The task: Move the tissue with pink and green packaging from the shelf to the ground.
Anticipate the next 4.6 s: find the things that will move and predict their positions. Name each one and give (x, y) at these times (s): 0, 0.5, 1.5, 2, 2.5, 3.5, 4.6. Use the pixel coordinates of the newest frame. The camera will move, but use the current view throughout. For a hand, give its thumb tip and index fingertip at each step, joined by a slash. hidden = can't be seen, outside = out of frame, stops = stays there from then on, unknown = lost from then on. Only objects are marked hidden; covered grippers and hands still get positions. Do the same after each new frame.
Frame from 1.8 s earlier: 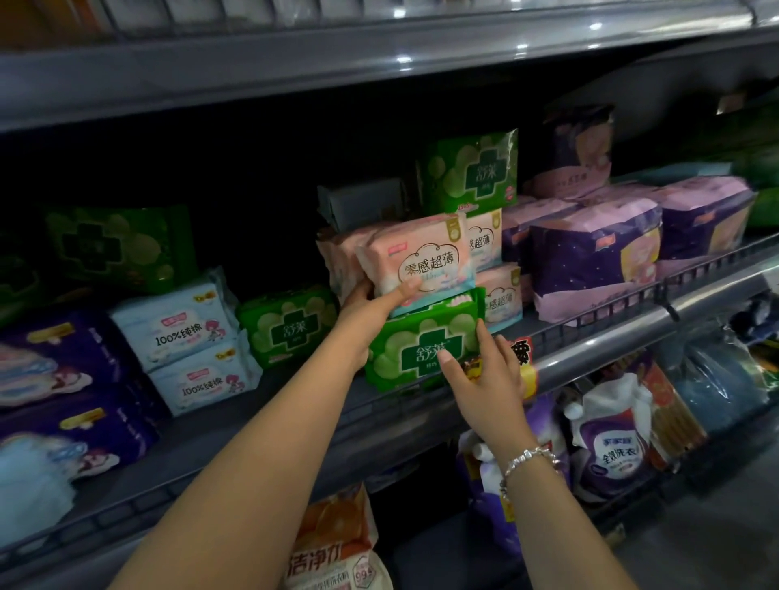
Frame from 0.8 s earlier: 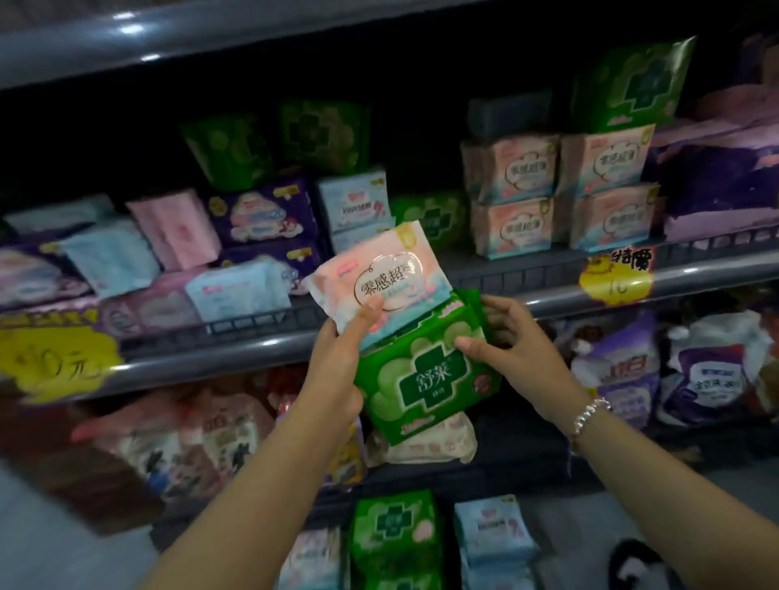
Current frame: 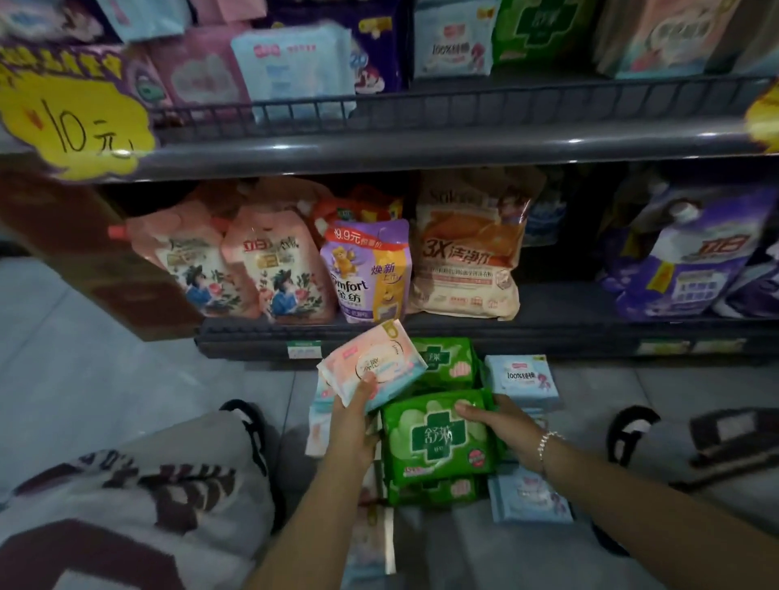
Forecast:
pink and teal tissue pack: (374, 364) (371, 364) (399, 361) (473, 366) (347, 415) (328, 482) hidden
green tissue pack: (438, 435) (425, 434) (431, 411) (438, 411) stops
left hand: (376, 378)/(369, 375) (371, 384)/(371, 383) (393, 383)/(390, 376) (456, 370)/(437, 356) (345, 417)/(339, 411) (336, 495)/(326, 479) (320, 154)/(308, 139)
right hand: (452, 413)/(459, 404) (445, 422)/(451, 389) (463, 381)/(466, 372) (486, 362)/(486, 361) (364, 416)/(372, 411) (359, 485)/(359, 475) (375, 196)/(374, 170)

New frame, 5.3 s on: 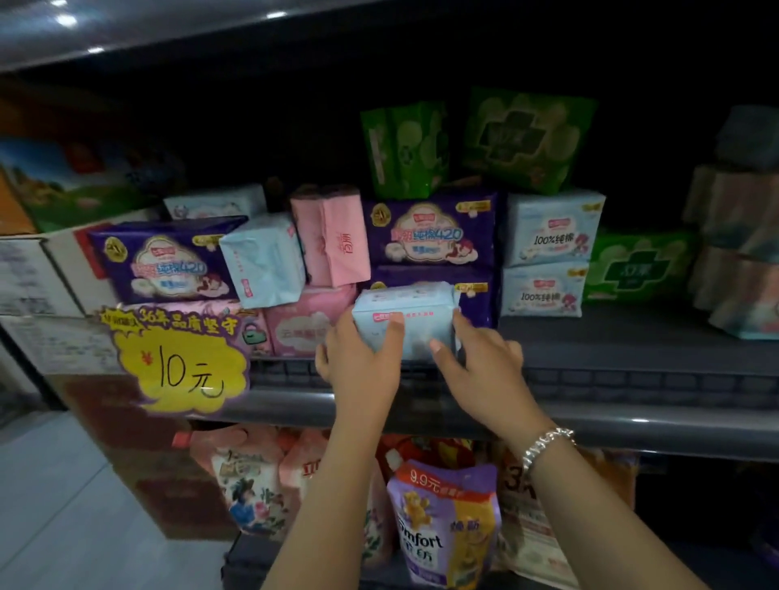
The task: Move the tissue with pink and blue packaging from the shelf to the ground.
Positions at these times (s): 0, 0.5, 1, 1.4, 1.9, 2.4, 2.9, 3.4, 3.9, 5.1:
light blue tissue pack: (405, 319) (446, 309) (452, 305) (460, 306) (482, 305) (494, 356) (361, 577) outside outside outside
pink patterned tissue pack: (331, 235) (331, 235) (345, 231) (344, 236) (335, 241) (298, 364) outside outside outside outside
left hand: (397, 309)/(365, 300) (333, 256)/(291, 238) (382, 204)/(284, 205) (364, 201)/(286, 211) (367, 204)/(294, 216) (294, 343)/(227, 356) outside outside outside outside
right hand: (432, 333)/(447, 295) (463, 316)/(514, 253) (475, 301)/(528, 257) (484, 297)/(534, 264) (512, 299)/(566, 260) (558, 352)/(590, 309) (377, 560)/(403, 517) outside outside outside

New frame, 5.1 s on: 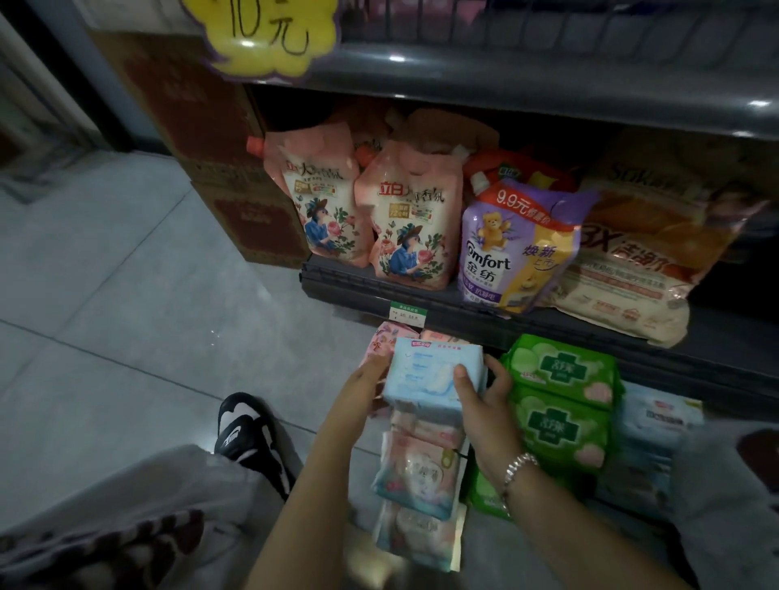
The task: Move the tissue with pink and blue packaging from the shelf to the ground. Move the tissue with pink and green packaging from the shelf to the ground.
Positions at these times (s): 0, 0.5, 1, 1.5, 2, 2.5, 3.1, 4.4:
light blue tissue pack: (433, 376) (599, 420) (731, 520) (689, 497) (656, 477) (665, 479) stops
left hand: (388, 350)/(402, 362) (576, 390)/(579, 386) (684, 498)/(672, 493) (673, 495)/(667, 501) (635, 494)/(632, 481) (699, 467)/(687, 429) outside outside
right hand: (456, 366)/(481, 353) (667, 408)/(642, 403) outside/(766, 531) (726, 510)/(709, 518) (692, 508)/(679, 493) (734, 461)/(738, 439) outside outside

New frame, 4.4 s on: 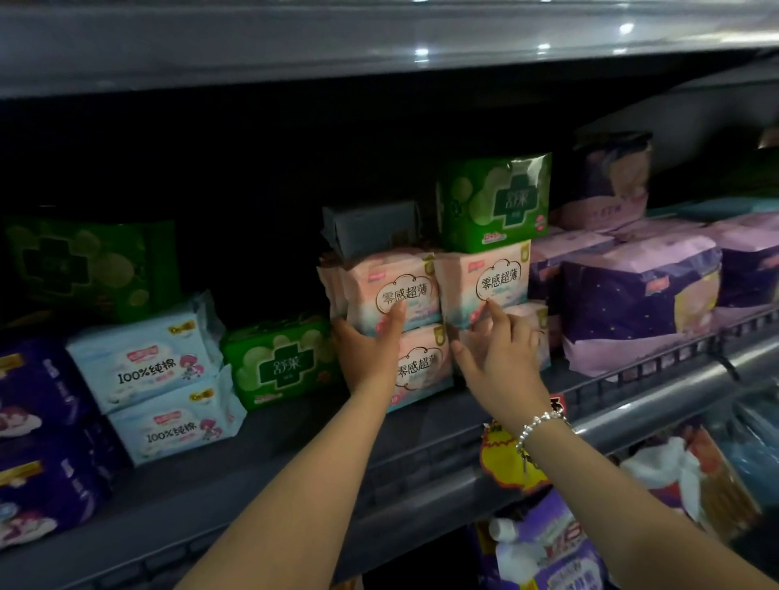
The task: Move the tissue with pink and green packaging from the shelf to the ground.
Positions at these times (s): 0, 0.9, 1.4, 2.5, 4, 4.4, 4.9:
pink and teal tissue pack: (392, 293) (169, 352) outside outside outside outside hidden
pink and teal tissue pack: (414, 364) (226, 538) outside outside outside outside hidden
left hand: (401, 300)/(353, 309) (94, 398)/(89, 411) outside outside outside outside outside
right hand: (455, 342)/(494, 297) (212, 520)/(268, 411) outside outside outside outside outside

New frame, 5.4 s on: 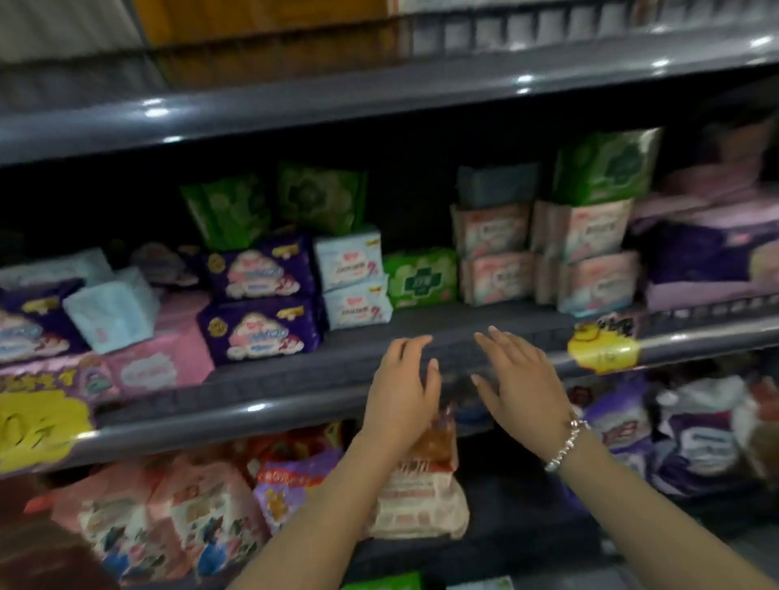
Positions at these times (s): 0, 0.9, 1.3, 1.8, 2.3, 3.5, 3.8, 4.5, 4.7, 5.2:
green tissue pack: (609, 165) (609, 165) (609, 165) (595, 171) (577, 168) (491, 237) (422, 336) (322, 523) (329, 552) outside
pink and teal tissue pack: (592, 229) (591, 228) (582, 228) (583, 228) (580, 224) (442, 289) (348, 431) outside outside outside
pink and teal tissue pack: (599, 282) (599, 282) (599, 282) (603, 280) (603, 284) (440, 395) (347, 571) outside outside outside
left hand: (434, 356)/(429, 330) (595, 243)/(541, 228) (574, 234)/(531, 231) (597, 250)/(536, 236) (569, 237)/(535, 238) (414, 298)/(387, 280) (320, 430)/(307, 416) (183, 585)/(190, 588) outside outside
right hand: (477, 386)/(482, 348) (611, 250)/(628, 232) (610, 236)/(610, 231) (618, 158)/(655, 161) (599, 170)/(601, 174) (510, 239)/(502, 260) (444, 347)/(441, 352) (342, 533)/(337, 508) (343, 533)/(347, 511) outside

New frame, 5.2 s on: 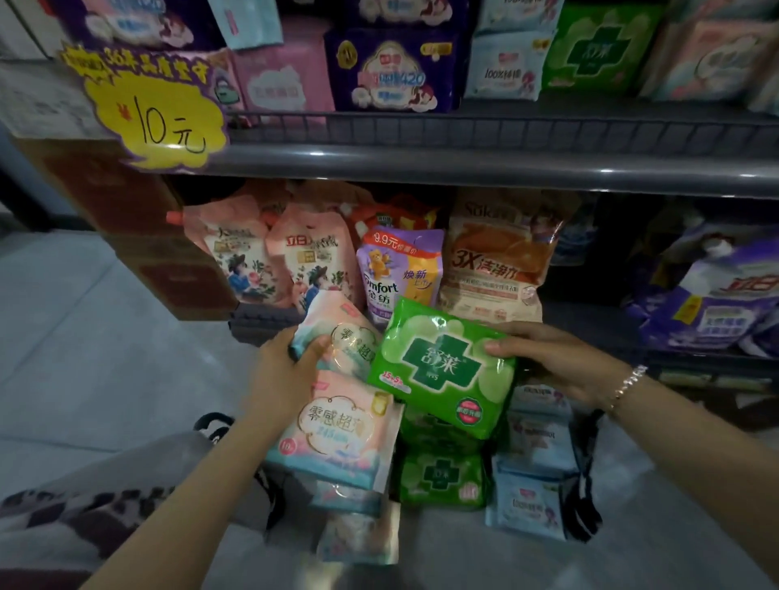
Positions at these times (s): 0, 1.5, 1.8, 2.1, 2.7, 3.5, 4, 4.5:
green tissue pack: (444, 366) (439, 471) stops
pink and teal tissue pack: (340, 335) (323, 337) (326, 337) (338, 344) (349, 379) (395, 391) (384, 422) (331, 521)
pink and teal tissue pack: (336, 428) (317, 418) (318, 419) (327, 424) (346, 448) (335, 476) (352, 479) (347, 462)
left hand: (322, 335)/(317, 347) (305, 330)/(290, 342) (307, 330)/(293, 343) (318, 336)/(302, 351) (315, 385)/(322, 408) (306, 475)/(308, 483) (328, 476)/(332, 489) (306, 481)/(323, 527)
right hand: (487, 355)/(475, 341) (448, 497)/(435, 436) (455, 493)/(448, 450) (455, 495)/(448, 452) (408, 426)/(409, 418) (401, 378)/(411, 387) (394, 406)/(400, 408) (345, 512)/(348, 505)

